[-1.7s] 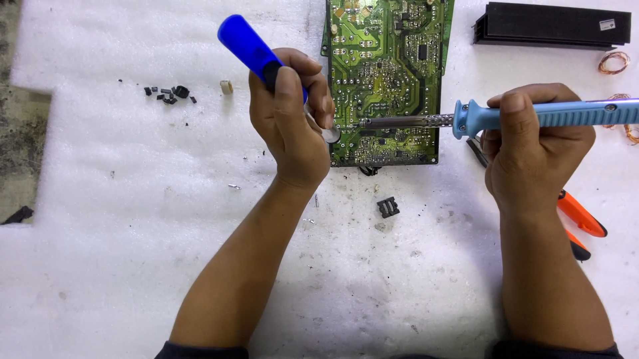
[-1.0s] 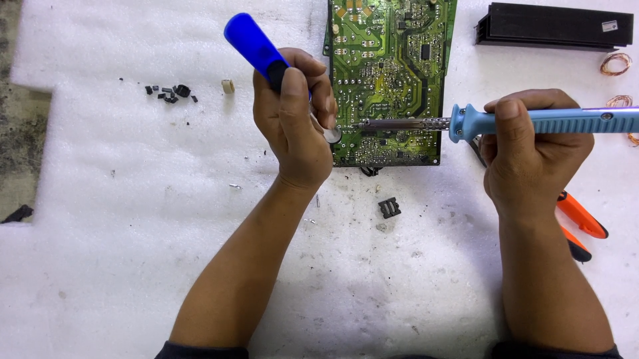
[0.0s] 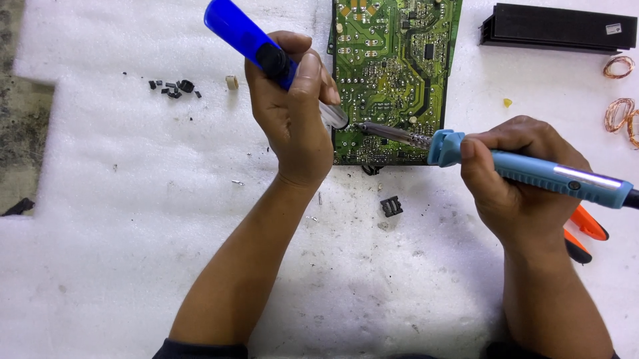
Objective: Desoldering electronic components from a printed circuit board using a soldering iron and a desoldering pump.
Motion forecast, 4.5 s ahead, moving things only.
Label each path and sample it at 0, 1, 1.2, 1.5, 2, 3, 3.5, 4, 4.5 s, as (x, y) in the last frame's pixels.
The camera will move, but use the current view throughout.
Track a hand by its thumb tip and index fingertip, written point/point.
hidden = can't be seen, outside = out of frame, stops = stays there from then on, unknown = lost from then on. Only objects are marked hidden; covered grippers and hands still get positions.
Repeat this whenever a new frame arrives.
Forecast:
blue and silver desoldering pump: (291, 76) (301, 74) (302, 75) (328, 85) (270, 89) (296, 88) (302, 88) (288, 76) (303, 76)
light blue soldering iron: (479, 159) (480, 163) (482, 164) (534, 151) (504, 147) (491, 146) (494, 140) (500, 128) (520, 132)
left hand: (308, 63)/(302, 49) (323, 68)/(312, 44) (324, 69)/(316, 44) (351, 76)/(347, 48) (227, 32)/(293, 97) (305, 70)/(318, 68) (310, 73)/(325, 69) (302, 61)/(297, 42) (324, 67)/(314, 43)
right hand: (462, 139)/(479, 144) (466, 145)/(480, 153) (471, 144)/(483, 153) (556, 124)/(553, 139) (506, 124)/(524, 139) (488, 125)/(504, 136) (490, 112)/(505, 133) (506, 94)/(509, 120) (531, 98)/(539, 126)

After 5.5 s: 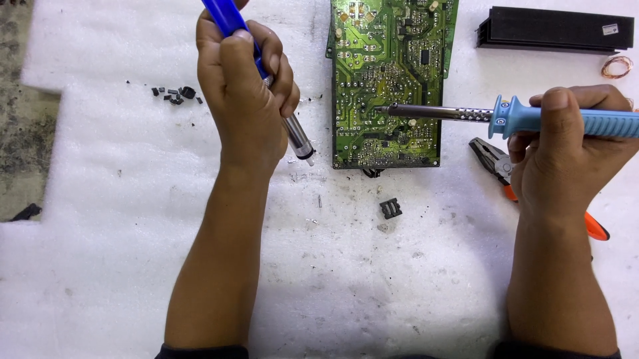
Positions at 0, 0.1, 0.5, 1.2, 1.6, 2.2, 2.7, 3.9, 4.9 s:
blue and silver desoldering pump: (265, 80) (275, 84) (328, 74) (330, 87) (330, 85) (276, 67) (274, 65) (265, 71) (266, 72)
light blue soldering iron: (535, 119) (538, 118) (542, 121) (500, 131) (497, 133) (462, 155) (471, 156) (467, 168) (429, 214)
green circuit board with dark edges: (387, 81) (387, 81) (403, 82) (408, 84) (407, 83) (400, 80) stops
left hand: (247, 35)/(256, 14) (268, 37)/(282, 24) (353, 64)/(335, 112) (362, 64)/(320, 117) (360, 63)/(321, 119) (304, 48)/(299, 27) (286, 45)/(290, 32) (272, 51)/(273, 40) (273, 51)/(275, 40)
right hand: (560, 83)/(550, 114) (565, 84)/(557, 114) (570, 85)/(558, 116) (506, 101)/(511, 124) (498, 108)/(506, 127) (445, 137)/(458, 144) (454, 137)/(466, 145) (448, 157)/(467, 155) (405, 218)/(432, 199)

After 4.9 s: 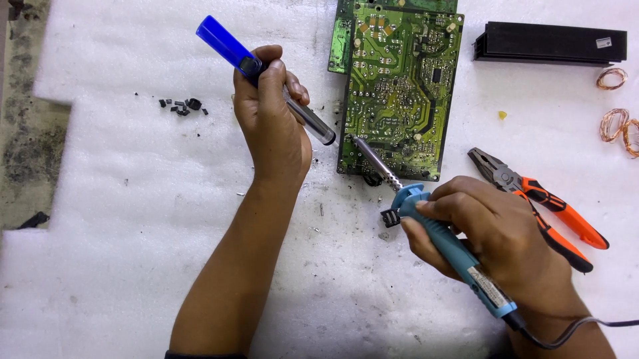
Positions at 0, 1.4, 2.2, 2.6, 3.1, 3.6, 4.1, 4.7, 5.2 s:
light blue soldering iron: (427, 222) (490, 145) (465, 167) (466, 161) (473, 151) (481, 151) (483, 156) (479, 159) (478, 161)
left hand: (277, 65)/(278, 54) (278, 64)/(280, 54) (275, 65)/(276, 53) (275, 65)/(277, 55) (276, 64)/(278, 54) (278, 64)/(280, 54) (288, 66)/(276, 50) (292, 68)/(282, 49) (296, 68)/(287, 50)
right hand: (405, 226)/(430, 207) (486, 122)/(498, 139) (449, 149)/(461, 154) (451, 143)/(469, 153) (462, 131)/(477, 146) (470, 128)/(485, 148) (470, 135)/(484, 148) (462, 140)/(478, 148) (457, 145)/(472, 148)

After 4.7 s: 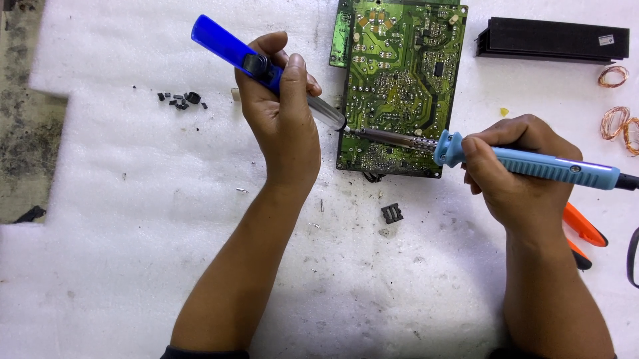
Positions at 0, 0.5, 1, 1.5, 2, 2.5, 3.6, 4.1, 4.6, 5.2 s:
blue and silver desoldering pump: (278, 81) (281, 81) (326, 96) (275, 92) (276, 92) (280, 94) (293, 97) (292, 95) (295, 94) (285, 89)
light blue soldering iron: (481, 156) (480, 158) (570, 132) (507, 140) (497, 141) (491, 144) (498, 127) (496, 124) (494, 133) (492, 138)
left hand: (294, 60)/(284, 41) (298, 61)/(288, 42) (347, 83)/(342, 56) (257, 60)/(257, 9) (257, 60)/(263, 40) (257, 58)/(275, 57) (274, 63)/(291, 68) (276, 64)/(295, 65) (280, 63)/(297, 66) (301, 69)/(281, 49)
right hand: (465, 136)/(481, 144) (460, 141)/(475, 144) (575, 111)/(577, 125) (498, 119)/(512, 135) (484, 123)/(498, 133) (481, 124)/(492, 137) (499, 99)/(498, 124) (495, 96)/(497, 121) (490, 106)/(497, 128) (483, 117)/(494, 135)

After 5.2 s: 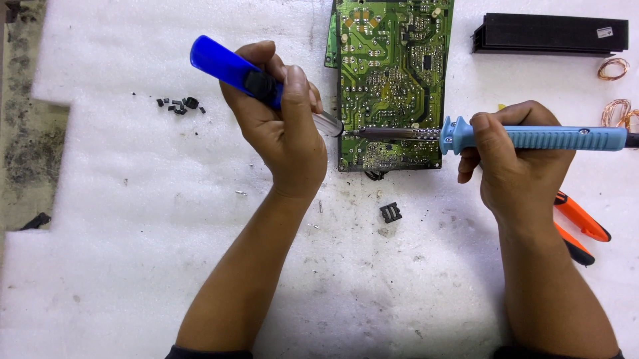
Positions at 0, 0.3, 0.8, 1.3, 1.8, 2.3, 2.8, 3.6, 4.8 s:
blue and silver desoldering pump: (276, 94) (291, 95) (278, 97) (262, 89) (260, 117) (266, 133) stops
light blue soldering iron: (487, 136) (501, 132) (521, 127) (514, 124) (439, 138) (434, 143) (538, 70) (501, 97) (458, 122)
green circuit board with dark edges: (392, 83) (392, 83) (392, 83) (392, 83) (395, 89) (390, 87) (413, 41) (401, 52) (388, 65)
left hand: (292, 73)/(271, 54) (312, 77)/(289, 53) (239, 83)/(305, 70) (246, 56)/outside (270, 74)/(254, 67) (283, 76)/(266, 68) (355, 78)/(357, 51) (383, 98)/(355, 73) (372, 137)/(345, 105)
right hand: (477, 115)/(489, 132) (492, 108)/(504, 126) (518, 101)/(530, 120) (504, 116)/(515, 109) (413, 161)/(419, 140) (415, 166)/(421, 150) (473, 81)/(511, 80) (443, 112)/(483, 98) (419, 143)/(443, 122)

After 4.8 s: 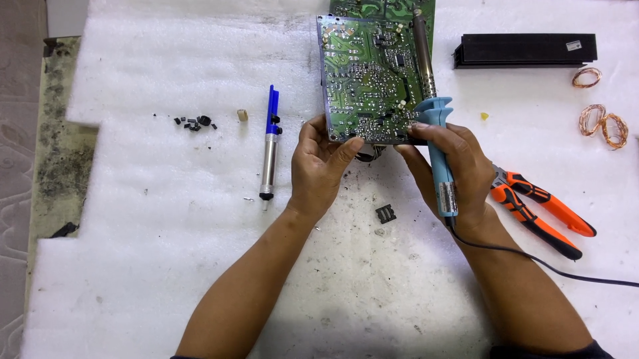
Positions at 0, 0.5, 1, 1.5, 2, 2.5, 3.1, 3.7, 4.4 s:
light blue soldering iron: (435, 127) (478, 120) (530, 111) (501, 117) (496, 118) (499, 119) (502, 120) (505, 134) (493, 147)
left hand: (363, 143)/(339, 117) (368, 161)/(348, 124) (378, 170)/(353, 133) (380, 170)/(350, 139) stops
right hand: (404, 147)/(422, 127) (466, 134)/(480, 113) (579, 96)/(525, 100) (540, 99)/(491, 108) (532, 100)/(485, 109) (532, 101)/(487, 111) (521, 96)/(490, 112) (519, 114)/(496, 123) (514, 132)/(490, 134)

